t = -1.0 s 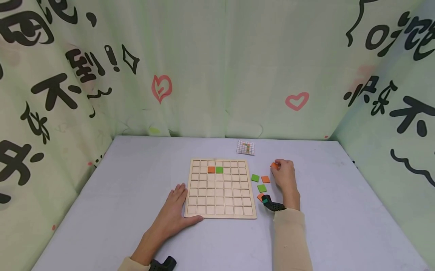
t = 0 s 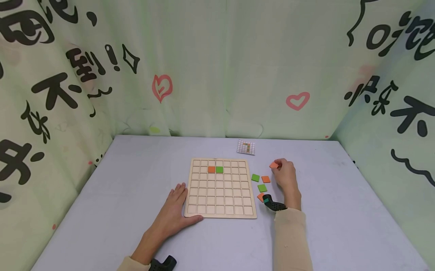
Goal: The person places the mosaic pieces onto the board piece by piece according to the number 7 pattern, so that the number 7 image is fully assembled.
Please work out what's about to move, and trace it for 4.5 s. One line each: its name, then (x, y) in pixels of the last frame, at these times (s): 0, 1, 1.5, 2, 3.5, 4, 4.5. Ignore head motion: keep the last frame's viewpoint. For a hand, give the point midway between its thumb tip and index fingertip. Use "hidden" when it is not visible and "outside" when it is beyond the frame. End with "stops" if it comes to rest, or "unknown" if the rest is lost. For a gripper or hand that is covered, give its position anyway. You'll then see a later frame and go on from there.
orange square tile: (274, 166) (272, 165) (271, 163) (268, 162) (256, 161) (251, 160) (246, 161)
right hand: (279, 164) (279, 163) (278, 162) (275, 160) (263, 158) (257, 158) (252, 159)

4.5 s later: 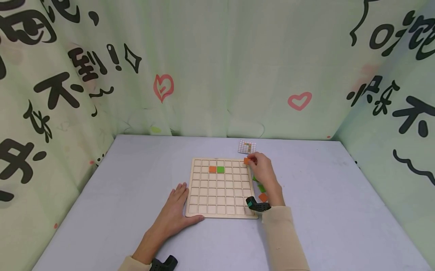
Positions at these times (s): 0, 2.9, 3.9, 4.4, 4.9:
orange square tile: (247, 161) (229, 169) stops
right hand: (253, 158) (235, 167) stops

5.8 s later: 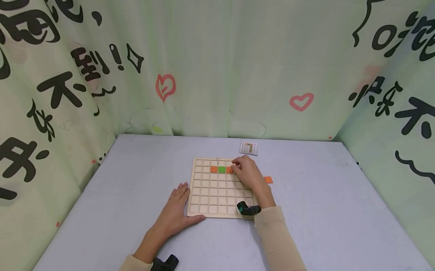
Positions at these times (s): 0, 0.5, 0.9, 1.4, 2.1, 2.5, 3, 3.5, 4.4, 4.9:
right hand: (237, 164) (237, 164) (238, 163) (239, 162) (242, 161) (243, 161) (247, 160) (252, 159) (260, 165) (261, 171)

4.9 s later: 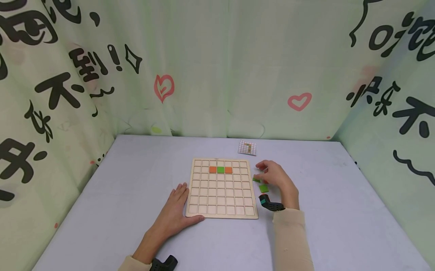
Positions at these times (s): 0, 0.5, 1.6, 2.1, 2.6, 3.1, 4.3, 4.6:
green square tile: (256, 179) (256, 177) (258, 173) (258, 172) (257, 173) (256, 171) (250, 171) (248, 170)

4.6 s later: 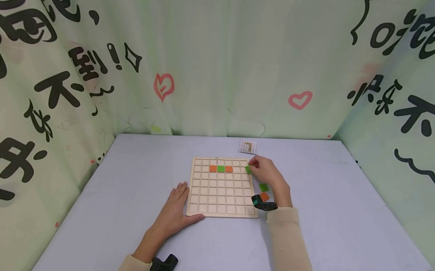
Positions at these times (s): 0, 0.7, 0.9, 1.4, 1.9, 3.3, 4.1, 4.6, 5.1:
green square tile: (248, 169) (245, 170) (243, 170) (239, 172) (235, 172) (229, 176) stops
right hand: (254, 165) (251, 166) (249, 167) (246, 168) (241, 169) (236, 173) stops

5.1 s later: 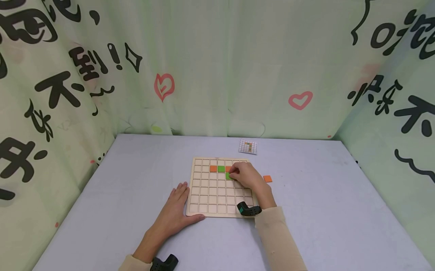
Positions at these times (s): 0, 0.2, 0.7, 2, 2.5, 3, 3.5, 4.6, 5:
right hand: (235, 174) (235, 174) (235, 174) (235, 177) (238, 173) (247, 170) (253, 169) (269, 172) (272, 175)

